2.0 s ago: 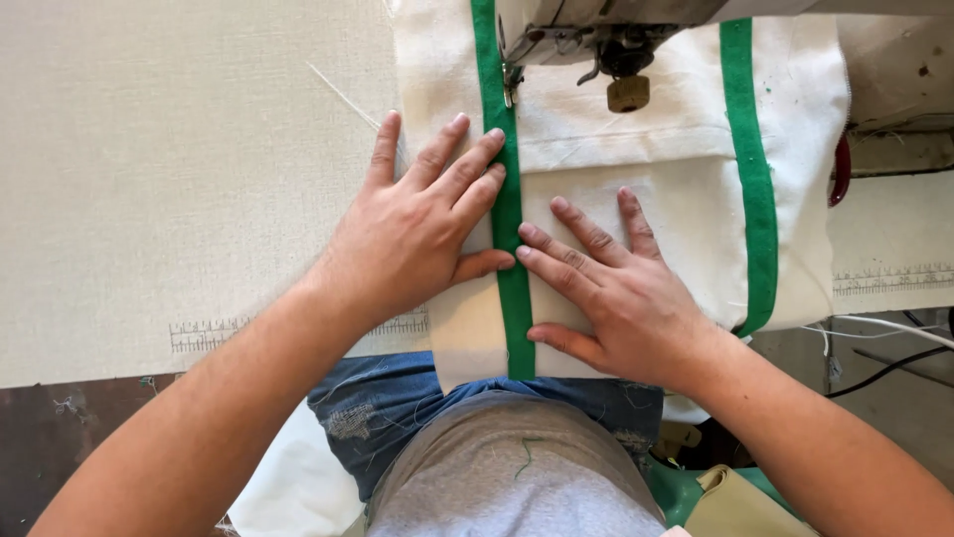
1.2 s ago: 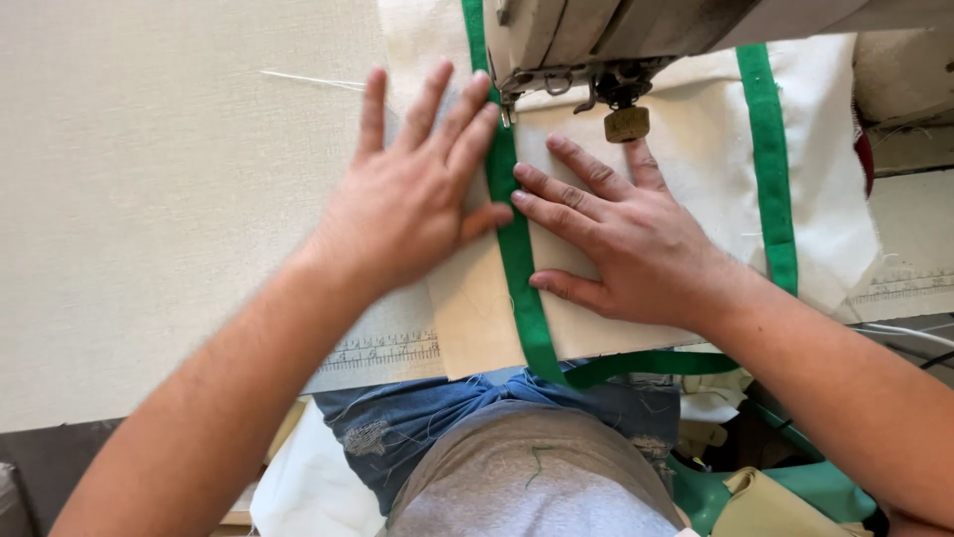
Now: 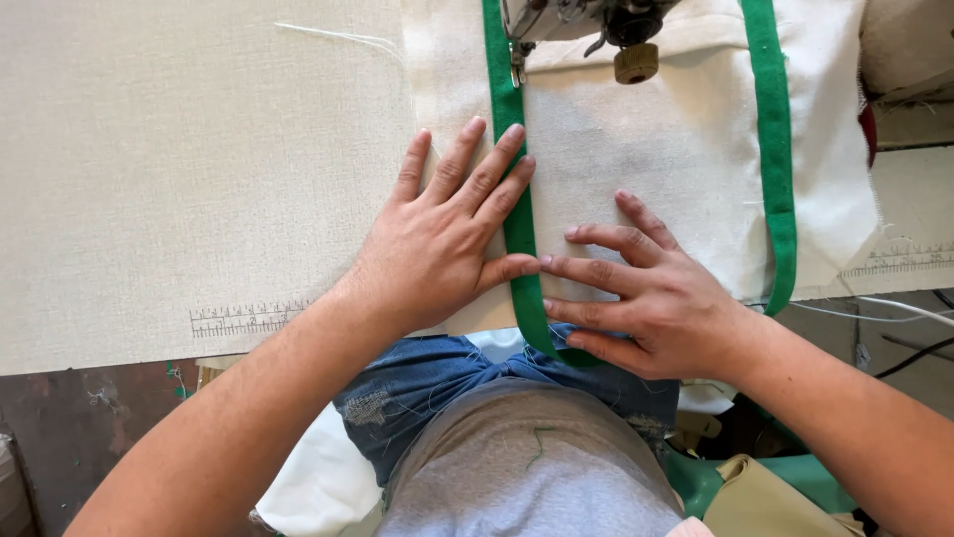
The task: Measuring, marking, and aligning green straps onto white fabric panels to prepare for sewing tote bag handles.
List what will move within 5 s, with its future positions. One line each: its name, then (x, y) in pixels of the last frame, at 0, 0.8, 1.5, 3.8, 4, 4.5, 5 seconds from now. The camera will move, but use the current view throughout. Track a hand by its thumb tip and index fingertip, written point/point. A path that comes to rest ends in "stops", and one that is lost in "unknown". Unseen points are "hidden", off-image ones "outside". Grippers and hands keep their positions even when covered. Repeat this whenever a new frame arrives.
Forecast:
white fabric panel with green strap: (644, 112) (638, 102) (641, 109) (645, 71) (651, 80) (332, 23) (331, 54)
left hand: (541, 268)/(533, 160) (532, 217)/(508, 111) (534, 223)/(512, 147) (519, 122)/(503, 40) outside (408, 152)/(325, 103) (517, 193)/(496, 76)
right hand: (567, 341)/(541, 312) (562, 288)/(534, 249) (560, 304)/(544, 265) (909, 307)/(887, 278) (661, 416)/(651, 376) (673, 115)/(680, 84) (534, 171)/(540, 166)

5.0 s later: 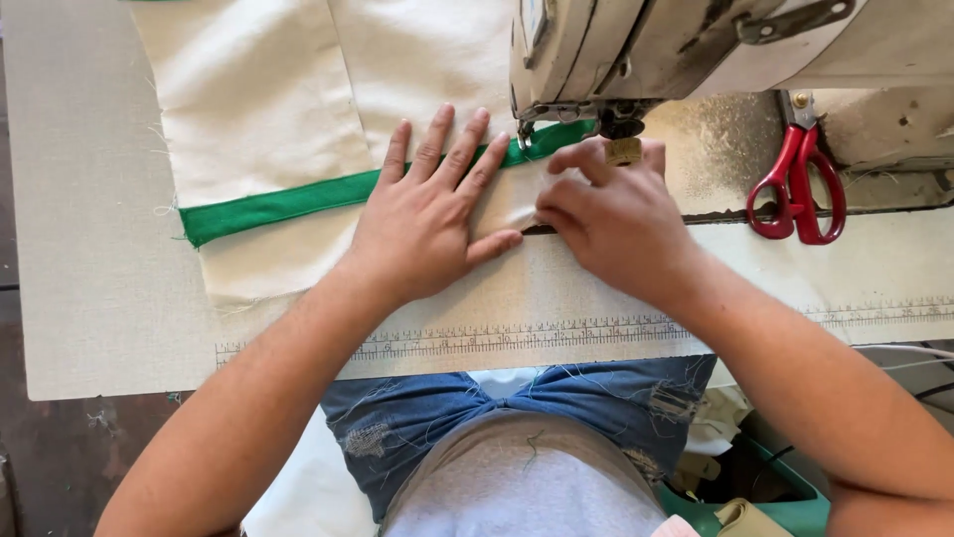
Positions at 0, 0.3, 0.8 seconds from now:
white fabric panel with green strap: (365, 112) (358, 113) (376, 85)
left hand: (524, 234)/(508, 132) (507, 187)/(498, 121) (496, 188)/(508, 148)
right hand: (540, 215)/(546, 210) (566, 258)/(561, 228) (588, 144)/(618, 142)

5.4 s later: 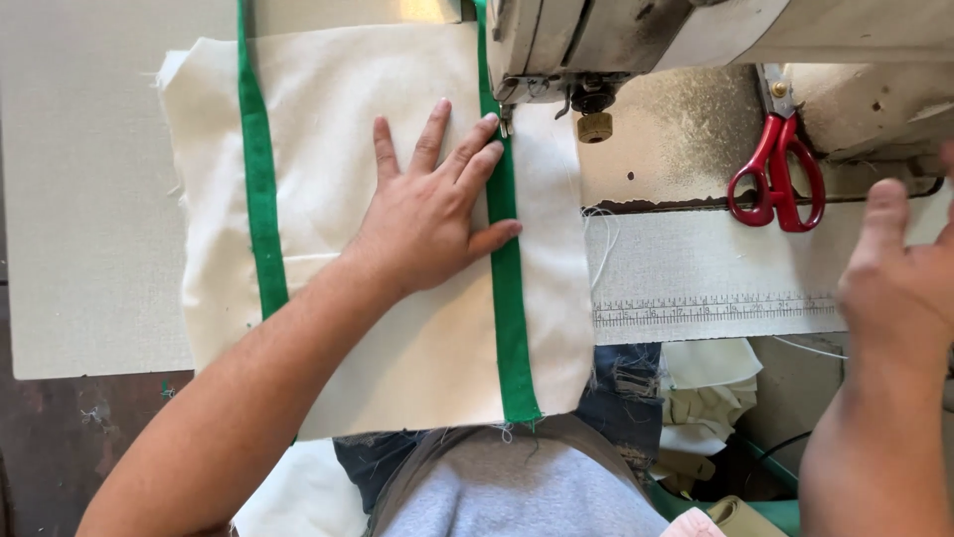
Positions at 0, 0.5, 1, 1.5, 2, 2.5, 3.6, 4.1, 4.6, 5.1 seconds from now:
white fabric panel with green strap: (380, 239) (385, 220) (376, 166) (379, 158) (375, 172) (381, 177) (385, 209) stops
red-handled scissors: (778, 127) (778, 127) (778, 127) (778, 127) (793, 166) (616, 363) (711, 414) (649, 365) (675, 386) (791, 217)
left hand: (523, 225)/(500, 144) (523, 349)/(511, 245) (519, 300)/(509, 184) (527, 313)/(512, 205) (502, 300)/(491, 204) (511, 353)/(525, 323) (514, 372)/(493, 327) (486, 356)/(482, 352) (513, 458)/(468, 442) (364, 270)/(252, 191)
right hand: (894, 180)/(941, 150) (527, 361)/(526, 279) (524, 309)/(520, 221) (664, 205)/(710, 127) (805, 221)/(800, 219) (633, 410)/(620, 434) (744, 486)/(763, 472) (690, 427)/(728, 387) (724, 480)/(755, 410) (748, 264)/(790, 278)

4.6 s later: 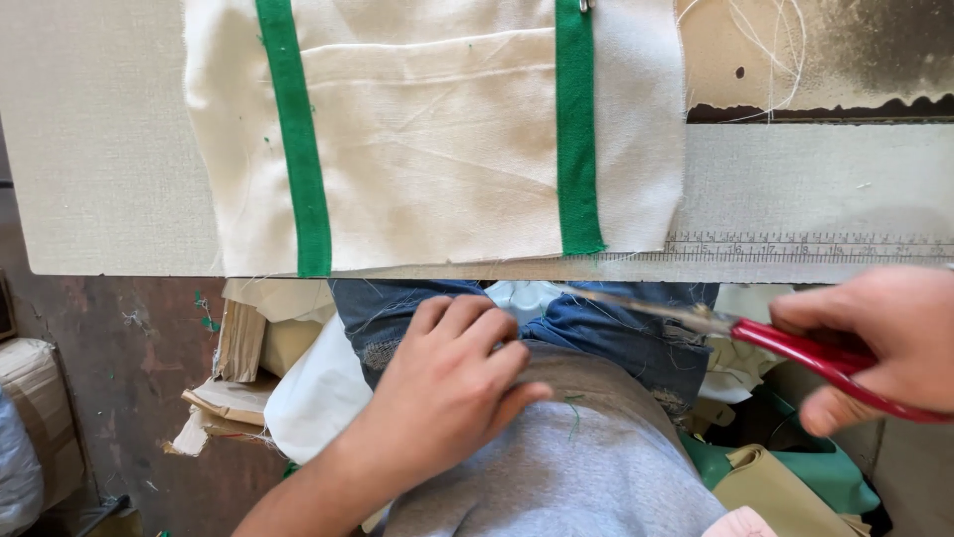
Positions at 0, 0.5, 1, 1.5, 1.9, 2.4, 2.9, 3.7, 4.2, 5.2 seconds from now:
white fabric panel with green strap: (432, 82) (432, 82) (430, 0) outside outside (435, 4) (431, 20) outside outside outside
red-handled scissors: (742, 328) (925, 134) (945, 101) stops
left hand: (556, 389)/(505, 368) (395, 165)/(263, 56) outside outside outside (533, 134)/(523, 13) (591, 188)/(598, 48) (586, 213)/(585, 50) (588, 132)/outside (599, 32)/outside
right hand: (784, 431)/(832, 361) (848, 194)/(897, 215) (692, 179)/(691, 116) (579, 198)/(567, 103) (589, 201)/(578, 109) (639, 216)/(622, 168) (618, 243)/(593, 186) (619, 289)/(593, 214) (616, 218)/(590, 136) outside

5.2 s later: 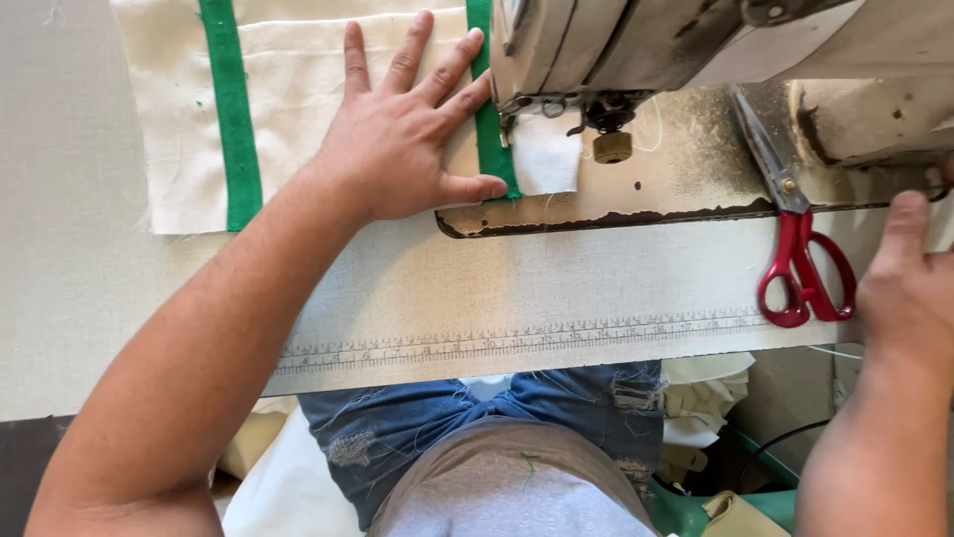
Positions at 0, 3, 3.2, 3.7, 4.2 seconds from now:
white fabric panel with green strap: (350, 82) (151, 274) (250, 372) (221, 327) (213, 304)
red-handled scissors: (793, 212) (790, 221) (795, 224) (707, 324) (440, 324)
left hand: (512, 186)/(494, 74) (298, 193)/(242, 111) (369, 217)/(344, 151) (329, 175)/(339, 186) (357, 186)/(360, 145)
right hand: (917, 188)/(904, 240) (770, 258)/(805, 219) (788, 277)/(814, 243) (727, 358)/(733, 392) (486, 374)/(512, 397)

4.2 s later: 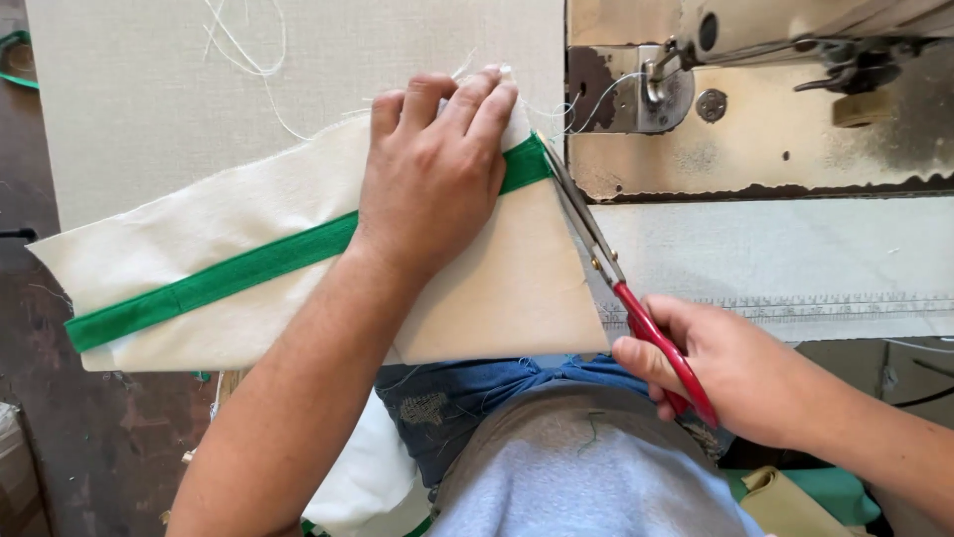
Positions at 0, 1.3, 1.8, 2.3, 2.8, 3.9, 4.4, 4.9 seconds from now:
white fabric panel with green strap: (343, 254) (315, 242) outside hidden (273, 203) (381, 236) stops
red-handled scissors: (620, 286) outside outside outside outside hidden hidden hidden
left hand: (499, 131)/(509, 83) (404, 49)/(372, 32) unknown
right hand: (615, 340)/(642, 366) (746, 220)/(755, 160) (461, 529)/(452, 525) unknown

